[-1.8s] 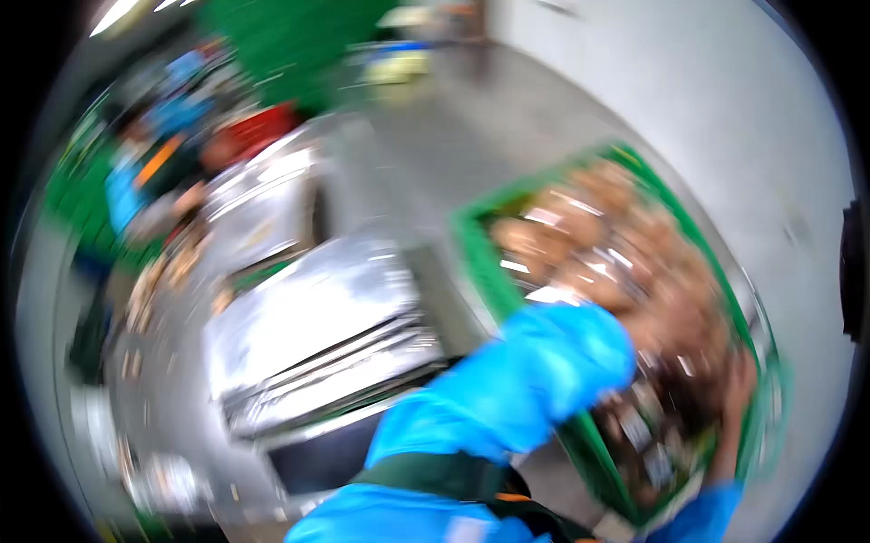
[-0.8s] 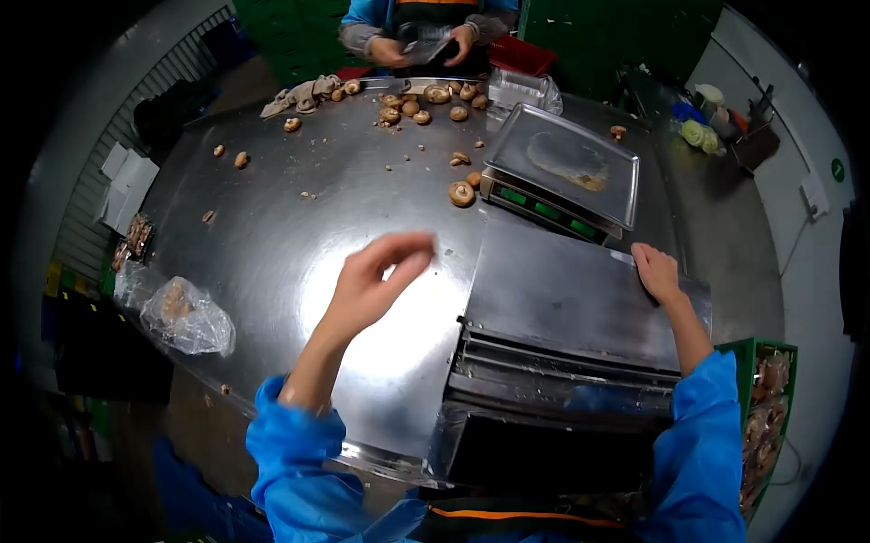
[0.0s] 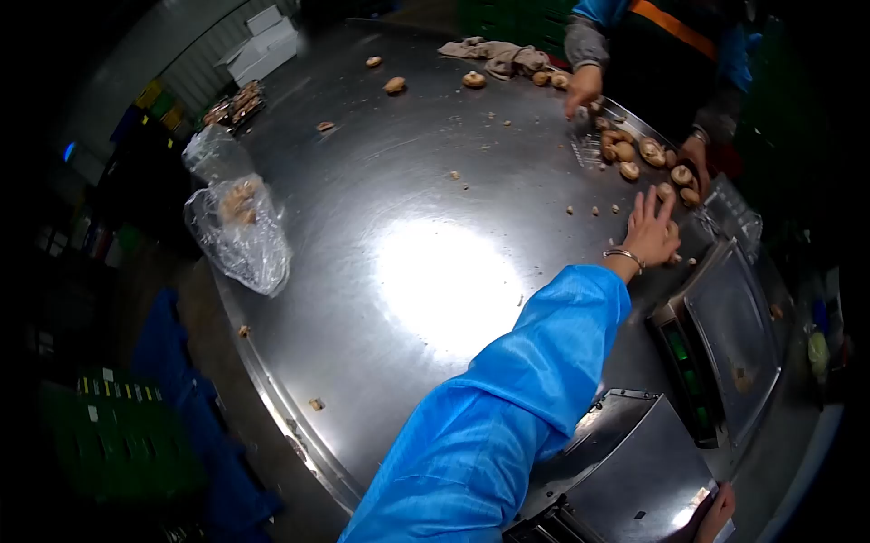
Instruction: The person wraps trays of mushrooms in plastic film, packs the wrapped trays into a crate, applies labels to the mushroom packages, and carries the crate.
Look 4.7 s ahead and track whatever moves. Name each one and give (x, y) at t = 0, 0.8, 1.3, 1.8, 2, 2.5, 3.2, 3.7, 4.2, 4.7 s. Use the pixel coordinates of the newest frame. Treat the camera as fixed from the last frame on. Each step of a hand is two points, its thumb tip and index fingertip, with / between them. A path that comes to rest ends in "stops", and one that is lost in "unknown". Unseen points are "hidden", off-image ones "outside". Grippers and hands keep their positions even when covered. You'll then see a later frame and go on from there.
digital weighing scale: (723, 339) (723, 339) (723, 339) (723, 339) (728, 344) (744, 362) stops
brown mushroom with pale stem: (652, 288) (671, 257) hidden hidden hidden hidden hidden hidden hidden hidden
round brown mushroom: hidden hidden hidden (613, 246) (616, 245) (610, 205) (614, 236) hidden hidden hidden
left hand: (671, 244)/(666, 196) (601, 347)/(613, 324) (649, 287)/(675, 232) (662, 240)/(666, 226) (686, 290)/(683, 299) (624, 249)/(632, 238) (371, 426)/(381, 421) (296, 526)/(307, 535) (280, 478)/(283, 475) (187, 319)/(193, 330)
right hand: (719, 488)/(724, 481) (728, 485)/(719, 488) (728, 485)/(718, 489) (728, 486)/(716, 492) (728, 484)/(716, 490) (728, 485)/(715, 491) (737, 478)/(747, 464) outside (238, 497)/(244, 490) (178, 374)/(182, 375)

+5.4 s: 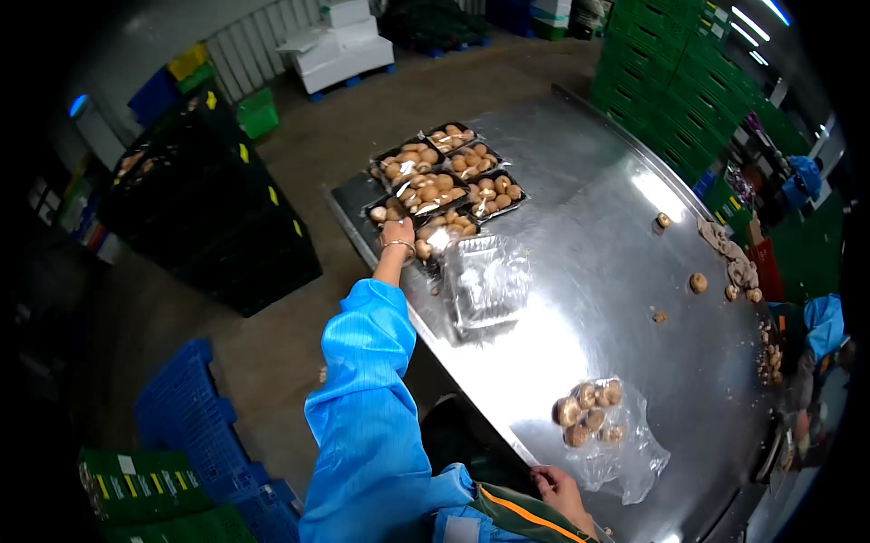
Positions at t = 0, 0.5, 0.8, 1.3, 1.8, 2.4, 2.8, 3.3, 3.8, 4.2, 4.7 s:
black plastic mushroom tray: (428, 194) (498, 196) (608, 368) outside outside outside (689, 541) outside (686, 541) (679, 542) outside
left hand: (408, 219)/(404, 231) (448, 236)/(442, 248) (543, 376)/(535, 385) outside outside (689, 541)/(693, 538) outside outside (702, 535)/(704, 533) (696, 539)/(702, 536) (684, 537)/(689, 534)
right hand: (536, 476)/(532, 469) (541, 385)/(541, 374) (649, 432)/(644, 410) outside outside outside outside outside (710, 533)/(710, 529) (709, 533)/(709, 530) (701, 534)/(701, 531)

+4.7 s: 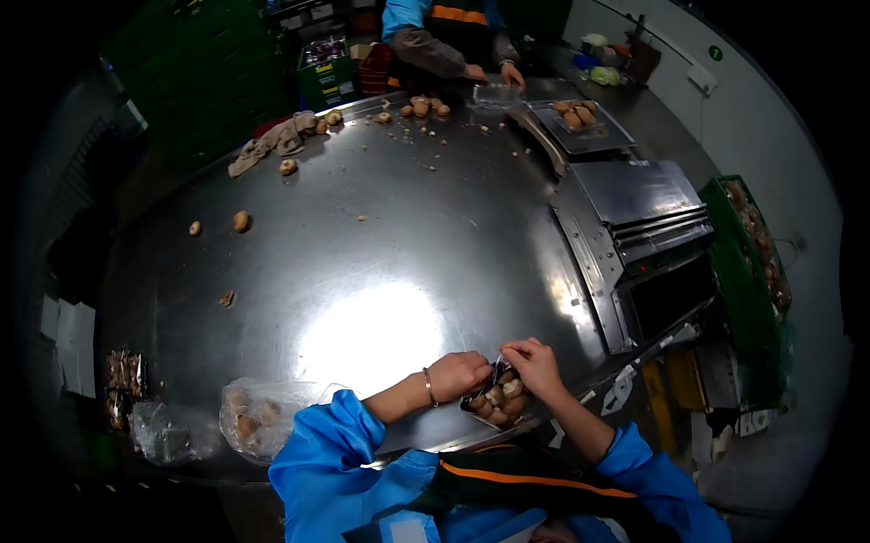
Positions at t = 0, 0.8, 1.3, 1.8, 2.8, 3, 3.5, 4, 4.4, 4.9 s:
black plastic mushroom tray: (498, 394) (507, 357) (513, 348) (509, 336) (414, 150) (436, 137) (486, 180) (486, 180) (495, 181) (492, 114)
crumpled clear plastic film: hidden hidden hidden hidden (441, 140) (398, 130) (326, 123) (172, 343) (190, 425) (190, 425)
left hand: (480, 384)/(485, 373) (497, 362)/(493, 347) (501, 342)/(497, 342) (513, 337)/(503, 337) (363, 129)/(370, 136) (365, 107)/(373, 110) (296, 95)/(307, 96) (122, 354)/(130, 351) (114, 469)/(113, 481) (332, 251)/(318, 226)
right hand: (504, 352)/(504, 348) (508, 353)/(512, 352) (523, 342)/(521, 337) (534, 328)/(534, 327) (508, 117)/(508, 119) (501, 142)/(499, 143) (473, 212)/(469, 210) (523, 253)/(529, 247) (507, 211)/(517, 170) (521, 129)/(482, 134)

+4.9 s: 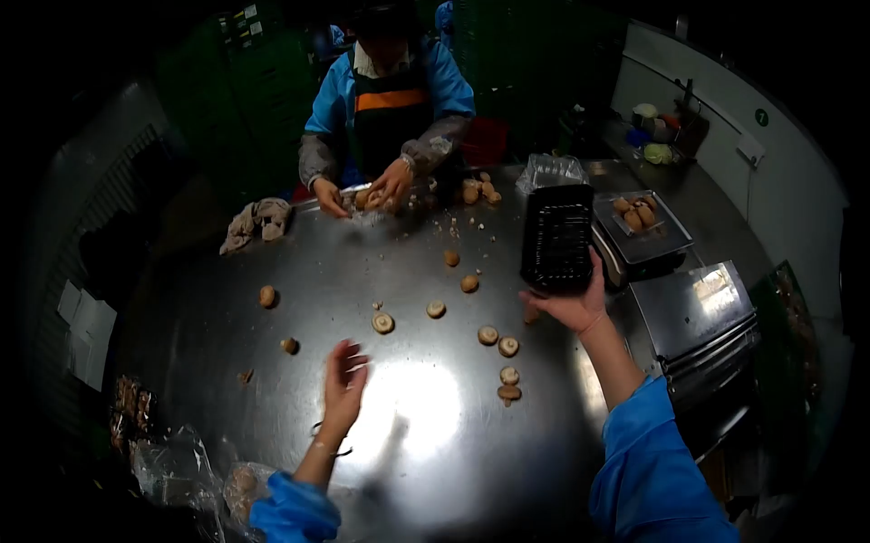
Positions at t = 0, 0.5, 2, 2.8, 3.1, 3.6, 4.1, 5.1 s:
black plastic mushroom tray: (557, 239) (380, 536) stops
left hand: (358, 383)/(345, 352) (390, 482)/(379, 432) (265, 311)/(236, 315) (259, 369)/(248, 355) (304, 411)/(303, 397) outside outside (771, 367)/(768, 380)
right hand: (589, 258)/(542, 258) (513, 517)/(530, 491) (562, 481)/(569, 494) (435, 395)/(437, 396) (509, 520)/(512, 516) outside outside (779, 365)/(776, 358)

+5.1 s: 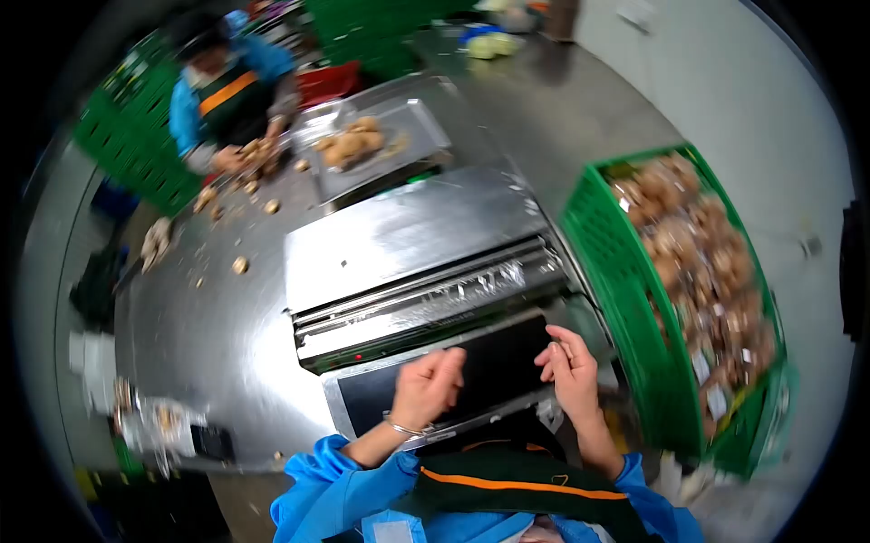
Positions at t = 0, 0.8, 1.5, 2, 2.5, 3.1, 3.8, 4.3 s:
clear tray of mushrooms: (349, 144) (353, 148) (423, 231) (423, 230) (423, 230) (423, 230) (445, 322) (464, 378)
left hand: (456, 359)/(456, 381) (385, 397)/(394, 394) (419, 263)/(371, 215) (358, 316)/(328, 298) (353, 323)/(345, 333) (346, 190)/(362, 186) (362, 296)/(382, 307) (381, 381)/(389, 385)
right hand: (555, 348)/(548, 333) (386, 136)/(384, 138) (464, 221)/(469, 197) (525, 257)/(541, 235) (500, 276)/(510, 281) (430, 150)/(427, 158) (480, 258)/(470, 270) (526, 360)/(517, 362)

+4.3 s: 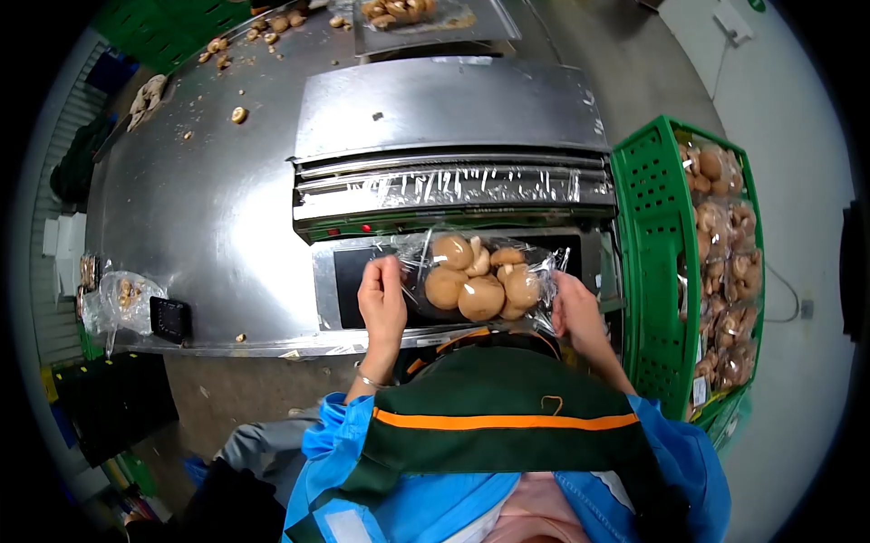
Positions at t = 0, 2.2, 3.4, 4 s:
clear tray of mushrooms: (398, 11) outside (390, 74) (468, 103)
left hand: (394, 262)/(400, 269) (367, 16)/(369, 17) (294, 142)/(279, 200) (424, 61)/(448, 88)
right hand: (560, 279)/(545, 277) (749, 323)/(752, 319) (673, 143)/(675, 147) (523, 65)/(509, 88)

